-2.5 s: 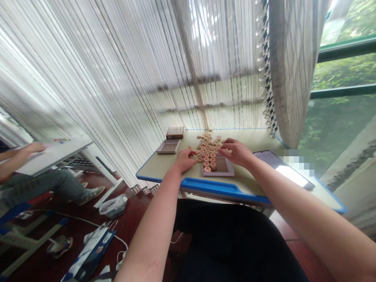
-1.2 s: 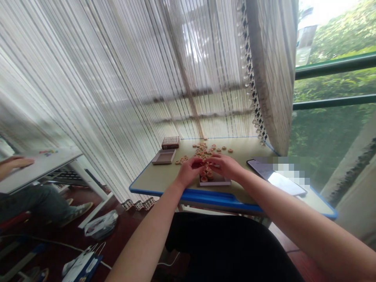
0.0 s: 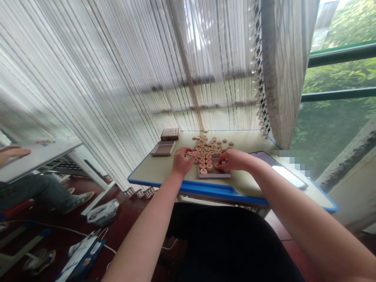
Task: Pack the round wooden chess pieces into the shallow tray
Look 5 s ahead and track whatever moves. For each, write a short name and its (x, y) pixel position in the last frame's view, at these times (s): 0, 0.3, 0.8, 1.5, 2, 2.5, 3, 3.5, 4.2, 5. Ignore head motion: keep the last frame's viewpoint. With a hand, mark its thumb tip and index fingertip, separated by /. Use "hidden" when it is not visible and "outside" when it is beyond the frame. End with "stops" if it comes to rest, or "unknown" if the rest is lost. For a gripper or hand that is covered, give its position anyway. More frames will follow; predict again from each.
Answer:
round wooden chess piece: (218, 166) (218, 169) (217, 168) (215, 170) (212, 172) stops
right hand: (219, 167)/(219, 166) (219, 167)/(219, 164) (219, 168)/(216, 163) (220, 168)/(217, 169) (217, 172)/(215, 171) (215, 173)/(215, 172) (217, 171)/(217, 169) (216, 164)/(217, 164) (216, 163)/(216, 163) (215, 161)/(215, 161)

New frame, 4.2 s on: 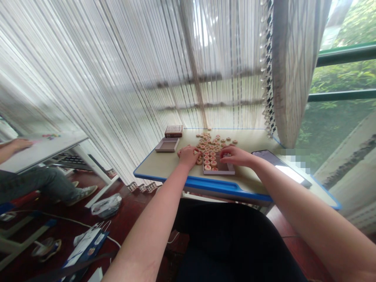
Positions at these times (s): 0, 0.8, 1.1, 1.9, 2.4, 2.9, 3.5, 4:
round wooden chess piece: hidden (199, 153) (200, 148) (218, 155) (215, 165) stops
left hand: (201, 152)/(199, 152) (201, 153)/(201, 152) (201, 149)/(200, 149) (197, 146)/(199, 149) (197, 148)/(199, 147) (199, 150)/(200, 148) (193, 151)/(190, 143) (190, 154)/(194, 146)
right hand: (221, 160)/(221, 160) (221, 158)/(220, 158) (219, 156)/(218, 153) (217, 160)/(216, 154) (217, 172)/(215, 166) (217, 171)/(215, 167) (222, 148)/(221, 145) (230, 144)/(227, 143)

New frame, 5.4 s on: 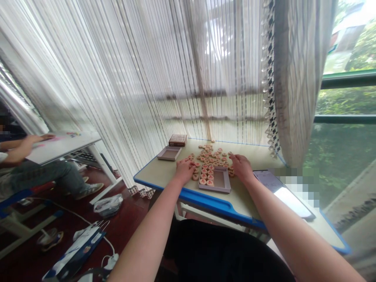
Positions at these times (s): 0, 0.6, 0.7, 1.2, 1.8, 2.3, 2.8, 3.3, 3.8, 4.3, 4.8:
round wooden chess piece: hidden hidden hidden hidden hidden (209, 150) (221, 156) (222, 159) (225, 173) (225, 169) (225, 169)
left hand: (194, 166)/(195, 166) (200, 151)/(203, 151) (203, 152)/(205, 153) (199, 153)/(200, 151) (202, 151)/(199, 152) (208, 151)/(211, 148) (218, 158)/(219, 152) (218, 153)/(219, 152) (211, 150)/(211, 152) stops
right hand: (232, 155)/(229, 157) (234, 156)/(231, 154) (235, 156)/(232, 155) (235, 155)/(233, 155) (232, 156)/(231, 156) (226, 159)/(225, 157) (221, 162)/(220, 155) (222, 162)/(222, 158) (221, 177)/(224, 174) (222, 173)/(224, 171) (222, 172)/(224, 171)

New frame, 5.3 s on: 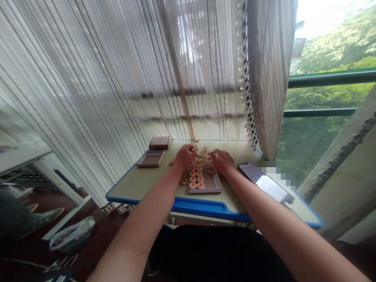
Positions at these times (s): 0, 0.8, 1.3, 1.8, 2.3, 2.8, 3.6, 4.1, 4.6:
round wooden chess piece: hidden hidden (217, 156) (217, 152) (206, 161) (210, 166) (212, 171) stops
left hand: (195, 150)/(194, 149) (190, 148)/(190, 148) (189, 149)/(189, 149) (189, 149)/(189, 150) (190, 150)/(190, 151) (190, 150)/(190, 151) (189, 149)/(189, 150) (189, 149)/(189, 150) (188, 145)/(187, 151)
right hand: (213, 153)/(215, 149) (211, 156)/(209, 153) (220, 157)/(217, 155) (216, 154)/(216, 150) (209, 164)/(204, 163) (212, 172)/(208, 171) (214, 182)/(207, 179) (215, 179)/(209, 178) (214, 177)/(209, 176)

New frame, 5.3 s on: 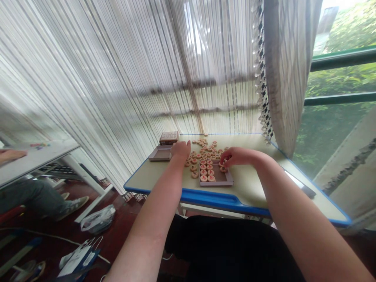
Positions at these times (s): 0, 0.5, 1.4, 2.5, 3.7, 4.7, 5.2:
left hand: (190, 141)/(184, 146) (189, 146)/(186, 149) (189, 151)/(191, 148) (189, 147)/(191, 143) (196, 142)/(196, 143) (205, 154)/(206, 152) (204, 154)/(204, 152)

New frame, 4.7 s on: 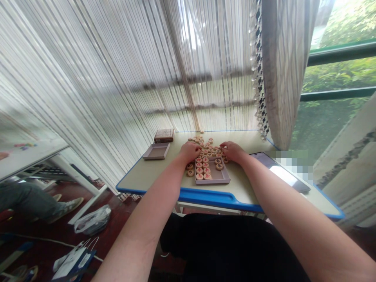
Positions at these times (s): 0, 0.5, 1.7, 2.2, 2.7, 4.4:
round wooden chess piece: (199, 149) (198, 149) (210, 144) (217, 155) stops
left hand: (201, 152)/(202, 150) (200, 151)/(200, 150) (208, 144)/(208, 142) (211, 150)/(210, 149) (216, 156)/(216, 156) (188, 141)/(189, 142)
right hand: (223, 148)/(220, 147) (223, 148)/(220, 146) (211, 147)/(211, 143) (219, 158)/(218, 156) (220, 162)/(220, 160) (227, 149)/(226, 148)

